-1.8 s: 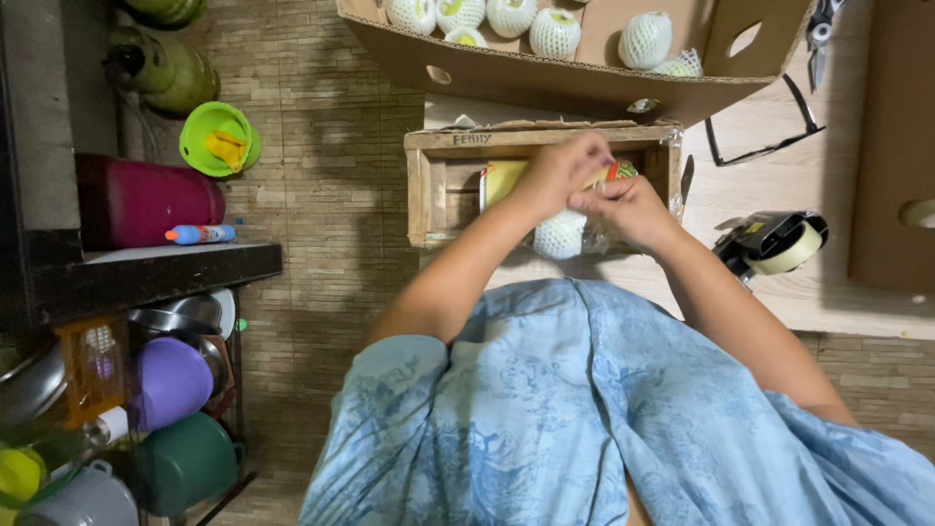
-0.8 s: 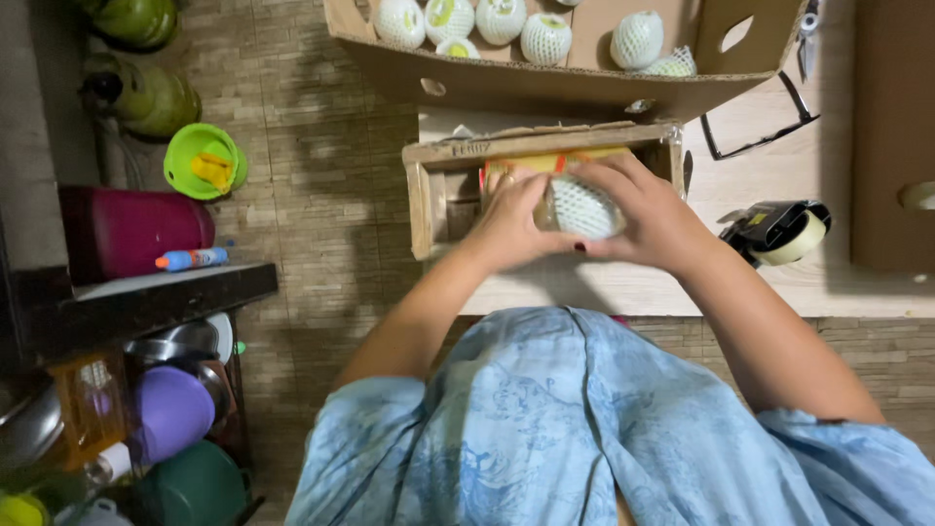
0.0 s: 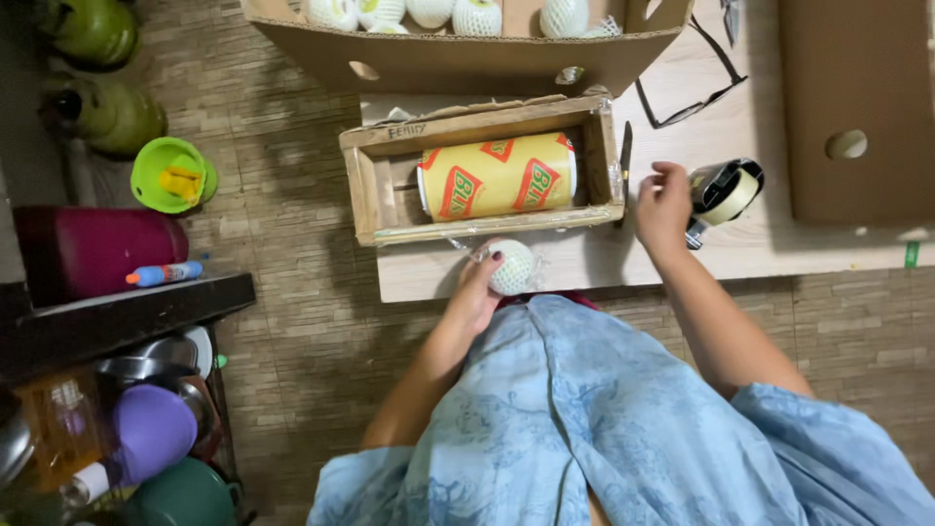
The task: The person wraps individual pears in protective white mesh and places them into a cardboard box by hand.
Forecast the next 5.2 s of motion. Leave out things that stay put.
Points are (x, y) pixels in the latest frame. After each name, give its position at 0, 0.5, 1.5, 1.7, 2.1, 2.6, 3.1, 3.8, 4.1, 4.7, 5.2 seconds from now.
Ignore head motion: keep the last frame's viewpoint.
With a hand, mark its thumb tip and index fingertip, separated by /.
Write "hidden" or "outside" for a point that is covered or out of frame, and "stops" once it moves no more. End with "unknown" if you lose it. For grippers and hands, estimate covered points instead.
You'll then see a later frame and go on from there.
pear in white foam net: (510, 267) (511, 259) (508, 255) (506, 258) (508, 258) (478, 299) (437, 323) (606, 338) (629, 345) (617, 355) (602, 375)
small knife: (625, 168) (652, 145) (489, 225) (536, 227) (689, 215) (637, 176) (633, 177) stops
left hand: (503, 249)/(502, 237) (504, 254)/(503, 236) (505, 246)/(503, 236) (504, 246)/(502, 237) (504, 247)/(500, 239) (476, 276)/(469, 281) (419, 312)/(439, 295) (575, 343)/(617, 294) (646, 392)/(649, 313) (620, 394)/(646, 306) (596, 403)/(622, 354)
right hand: (650, 176)/(658, 162) (646, 176)/(661, 159) (535, 236)/(511, 223) (576, 239)/(550, 225) (740, 236)/(704, 204) (635, 204)/(648, 185) (637, 218)/(662, 189) (647, 363)/(643, 328) (669, 357)/(669, 346) (622, 372)/(629, 341) (627, 369)/(638, 374)

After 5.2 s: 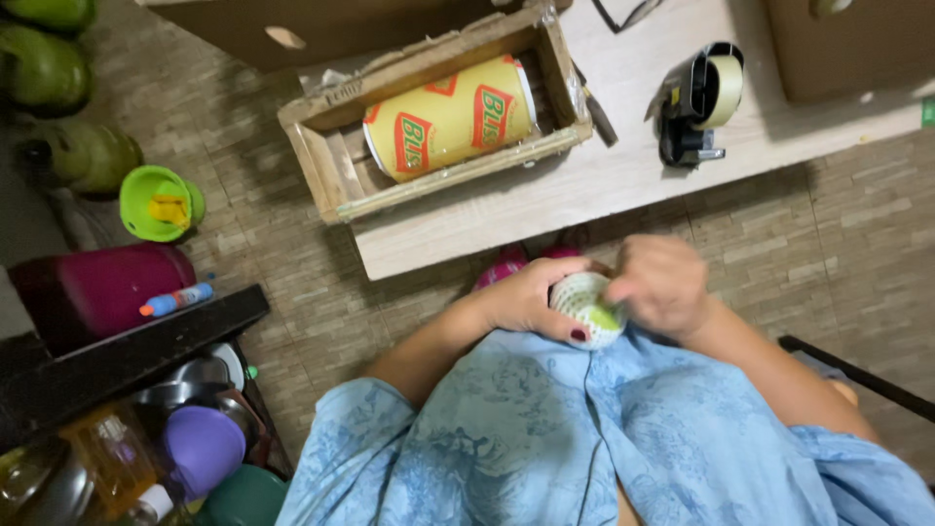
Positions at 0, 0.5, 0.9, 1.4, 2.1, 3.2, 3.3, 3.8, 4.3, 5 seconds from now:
pear in white foam net: (587, 308) (665, 272) (698, 253) (700, 206) (691, 182) (699, 198) (692, 193) (684, 199) (692, 209) (774, 241)
left hand: (588, 339)/(610, 283) (673, 320)/(679, 226) (691, 255)/(705, 220) (709, 234)/(695, 176) (713, 185)/(703, 147) (693, 166)/(688, 168) (706, 175)/(686, 164) (710, 198)/(680, 172) (712, 228)/(685, 176) (798, 283)/(822, 211)
right hand: (605, 295)/(624, 299) (724, 182)/(691, 240) (739, 207)/(730, 243) (720, 220)/(725, 212) (702, 148)/(710, 144) (709, 205)/(737, 192) (708, 206)/(729, 203) (688, 172)/(706, 166) (706, 174)/(711, 178) (789, 295)/(811, 243)

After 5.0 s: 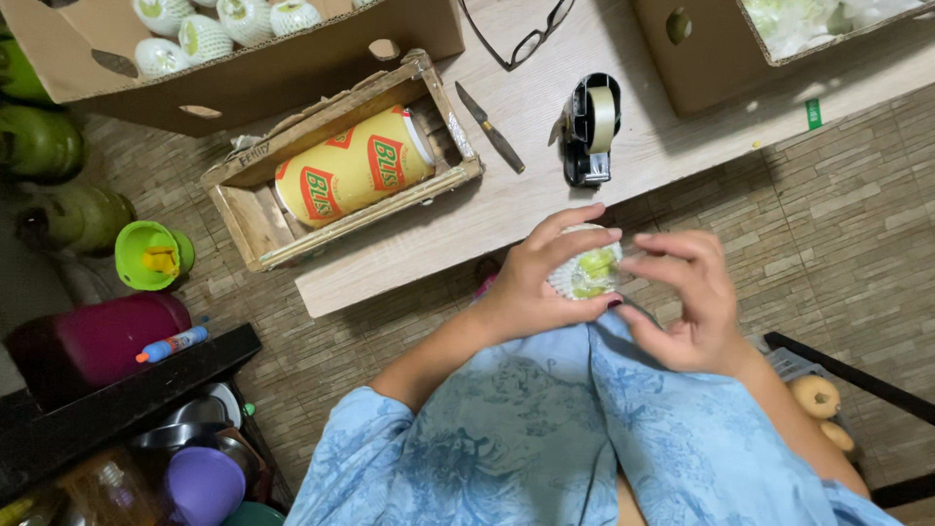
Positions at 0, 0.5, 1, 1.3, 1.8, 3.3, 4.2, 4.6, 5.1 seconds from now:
pear in white foam net: (586, 264) (587, 291) (580, 308) (574, 307) (595, 351) (558, 240) (587, 206) (595, 193) (589, 209)
left hand: (617, 301)/(615, 235) (609, 336)/(610, 251) (589, 354)/(603, 273) (589, 348)/(596, 266) (580, 397)/(613, 305) (566, 272)/(557, 199) (602, 215)/(583, 163) (604, 196)/(600, 158) (597, 196)/(583, 187)
right hand: (616, 313)/(625, 263) (668, 289)/(658, 284) (596, 356)/(611, 312) (585, 319)/(592, 308) (589, 423)/(576, 339) (572, 260)/(576, 242) (596, 159)/(602, 158) (610, 194)/(614, 199) (607, 212)/(634, 197)

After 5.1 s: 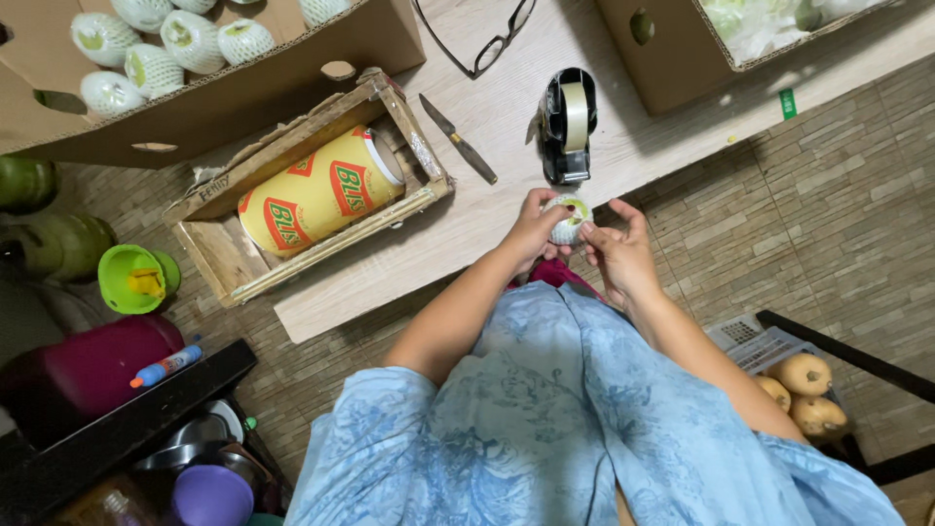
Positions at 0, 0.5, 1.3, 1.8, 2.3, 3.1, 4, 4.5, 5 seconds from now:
pear in white foam net: (567, 219) (576, 223) (569, 219) (496, 203) (199, 63) (257, 78) stops
pear in white foam net: hidden hidden hidden (330, 11) (330, 11) (371, 43) (328, 228) (369, 266) (374, 212)
left hand: (573, 207)/(559, 196) (573, 205)/(577, 193) (586, 216)/(573, 195) (515, 234)/(486, 170) (221, 94)/(182, 34) (197, 82)/(171, 49) (317, 201)/(377, 176) (334, 231)/(372, 174) (381, 211)/(349, 166)
right hand: (584, 223)/(612, 204) (580, 224)/(605, 215) (570, 187)/(598, 170) (574, 242)/(577, 227) (466, 190)/(462, 169) (339, 67)/outside (350, 295)/(283, 158) (389, 304)/(348, 233) (395, 206)/(381, 134)

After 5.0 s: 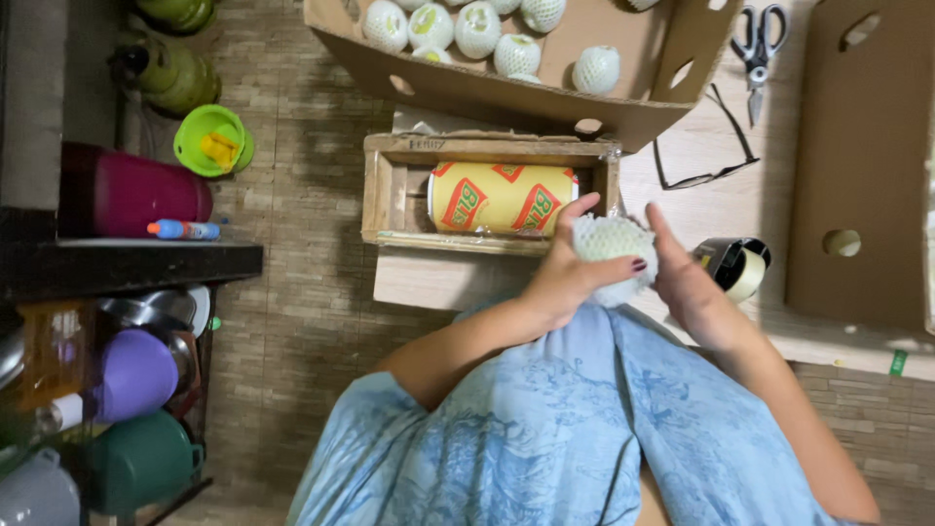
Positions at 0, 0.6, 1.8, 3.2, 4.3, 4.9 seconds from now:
pear in white foam net: (614, 256) (671, 237) (638, 219) (664, 219) (509, 247) (509, 233)
left hand: (635, 263)/(589, 202) (603, 230)/(579, 179) (489, 233)/(499, 204) (529, 290)/(539, 301) (540, 207)/(531, 185) (508, 258)/(525, 201)
right hand: (645, 265)/(647, 200) (668, 234)/(688, 225) (545, 214)/(547, 213) (641, 230)/(690, 202) (526, 230)/(523, 229) (497, 270)/(506, 217)

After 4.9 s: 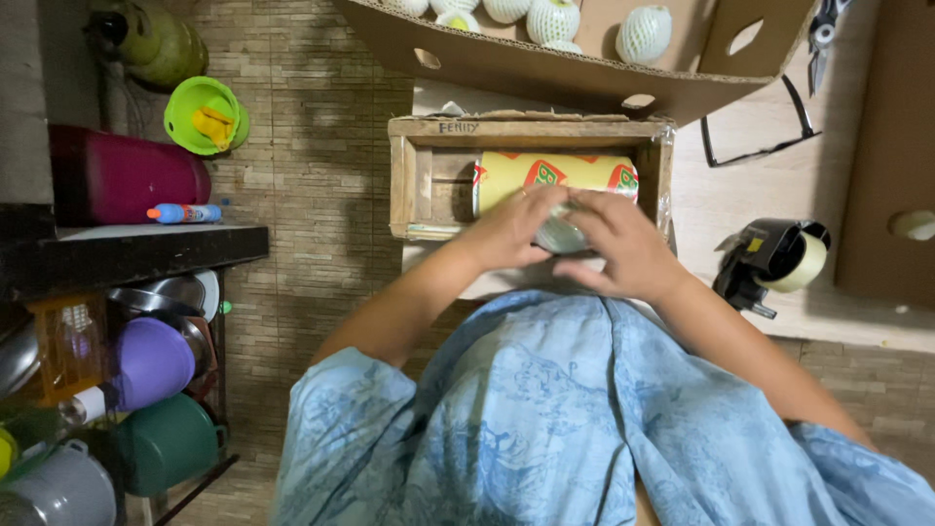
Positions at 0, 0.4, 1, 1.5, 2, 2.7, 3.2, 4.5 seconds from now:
pear in white foam net: (562, 231) (569, 193) (549, 289) (548, 273) (545, 272) (546, 274) (530, 303) (750, 429)
small knife: (675, 239) (675, 239) (675, 239) (689, 201) (559, 252) (613, 255) (729, 232) (781, 309)
left hand: (554, 253)/(578, 194) (580, 231)/(565, 139) (560, 294)/(523, 259) (560, 270)/(547, 249) (565, 269)/(551, 245) (557, 272)/(552, 256) (547, 294)/(529, 286) (747, 456)/(780, 402)
right hand: (553, 273)/(564, 216) (567, 235)/(582, 153) (578, 299)/(575, 257) (690, 222)/(696, 208) (584, 265)/(577, 256) (653, 279)/(624, 252) (734, 257)/(735, 232) (806, 464)/(812, 437)

